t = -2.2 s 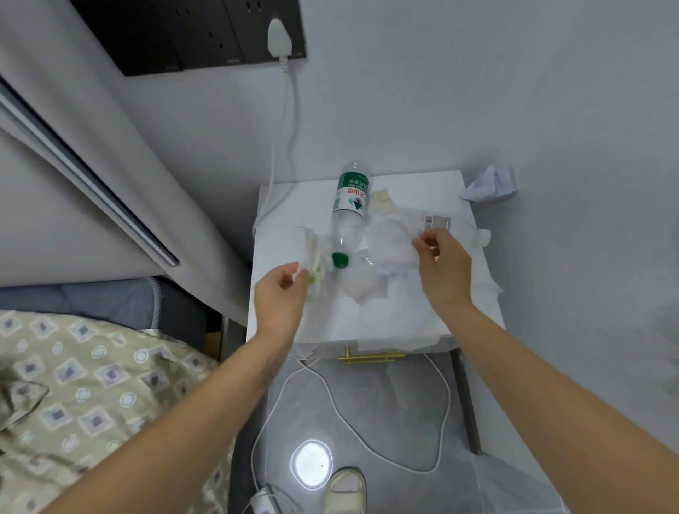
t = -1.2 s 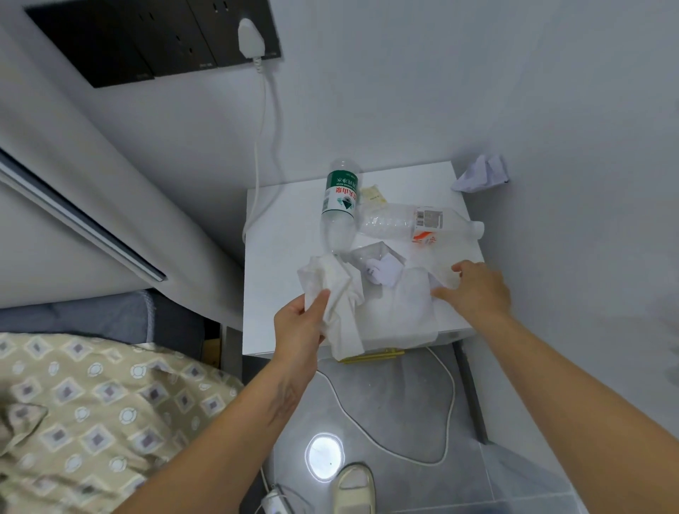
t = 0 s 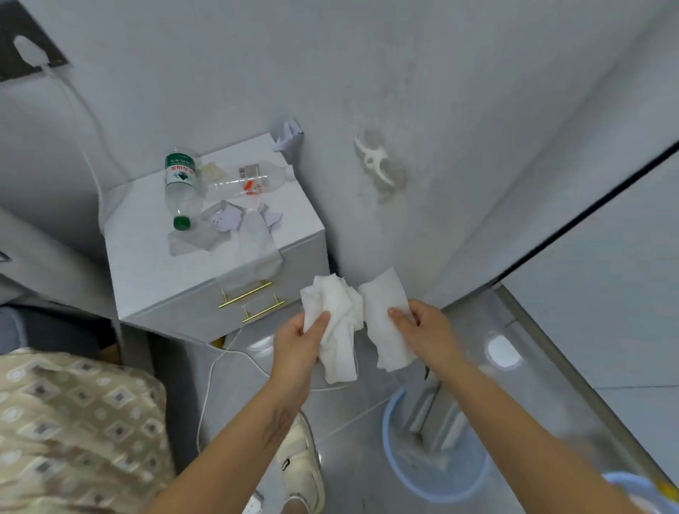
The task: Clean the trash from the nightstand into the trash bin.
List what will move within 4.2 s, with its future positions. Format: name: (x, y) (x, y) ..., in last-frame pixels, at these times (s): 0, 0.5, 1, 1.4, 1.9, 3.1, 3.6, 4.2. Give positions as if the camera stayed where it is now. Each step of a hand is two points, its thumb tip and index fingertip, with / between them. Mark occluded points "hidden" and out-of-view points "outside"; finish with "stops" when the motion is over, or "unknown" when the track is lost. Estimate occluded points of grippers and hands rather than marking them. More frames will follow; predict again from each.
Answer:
crumpled white tissues: (334, 323) (408, 460) (413, 457) (416, 440) stops
folded white tissue: (387, 318) (498, 480) (462, 470) (448, 465) stops
clear plastic wrapper: (198, 235) (198, 235) (198, 235) (198, 235) (198, 235) (198, 235) (239, 212) (238, 270)
left hand: (326, 315)/(331, 323) (414, 473)/(419, 475) (421, 459)/(413, 457) (423, 469)/(416, 469) (322, 363)/(326, 366) (202, 232)/(202, 234) (230, 229)/(235, 206) (212, 216)/(220, 213)
right hand: (390, 308)/(391, 318) (513, 484)/(511, 501) (481, 478)/(477, 493) (481, 484)/(474, 491) (398, 381)/(394, 372) (245, 220)/(256, 215) (257, 215)/(265, 218) (265, 216)/(269, 224)

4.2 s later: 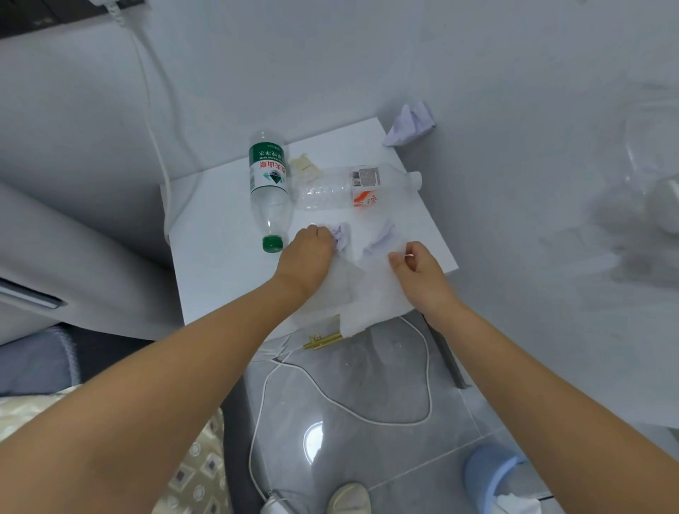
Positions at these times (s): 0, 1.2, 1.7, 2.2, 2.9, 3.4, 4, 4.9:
large white tissue sheet: (376, 291) (536, 431) outside outside outside stops
crumpled white paper ball: (339, 236) (425, 402) outside outside outside outside stops
clear plastic wrapper: (324, 297) hidden hidden (508, 457) (508, 457) (508, 457) (508, 457) (529, 478)
left hand: (313, 239)/(320, 233) (441, 427)/(441, 413) outside outside outside outside (460, 422)/(446, 397) (512, 485)/(481, 457)
right hand: (392, 252)/(394, 262) (621, 461)/(595, 443) outside outside outside outside outside outside

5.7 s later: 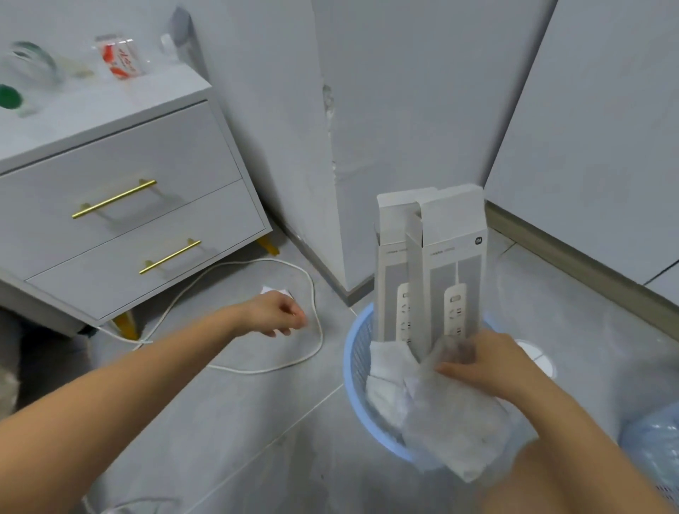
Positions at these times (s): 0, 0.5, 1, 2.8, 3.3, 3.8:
clear plastic wrapper: (451, 408) (446, 409) (436, 402) hidden hidden hidden
left hand: (306, 322)/(303, 326) (278, 302)/(270, 296) (277, 307)/(280, 292) unknown
right hand: (435, 364)/(450, 363) (434, 373)/(459, 356) (443, 346)/(452, 361) unknown

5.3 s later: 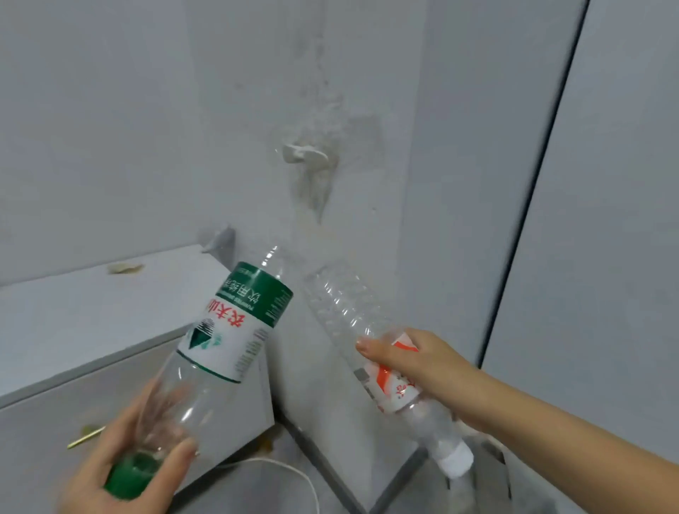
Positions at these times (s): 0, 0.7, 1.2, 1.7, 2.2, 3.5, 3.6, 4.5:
green-label plastic bottle: (212, 355) outside outside outside outside stops
red-label clear plastic bottle: (384, 366) outside outside outside stops
crumpled pale lilac paper: (219, 241) (219, 241) (219, 241) (219, 241) (219, 241) (219, 241) (219, 241) (167, 226)
left hand: (210, 441)/(173, 375) outside outside outside outside (137, 266)/(110, 252) (135, 261)/(107, 247) (113, 250)/(123, 253)
right hand: (353, 342)/(370, 372) outside outside outside outside (205, 294)/(210, 294) (195, 284)/(200, 285) (165, 234)/(183, 234)

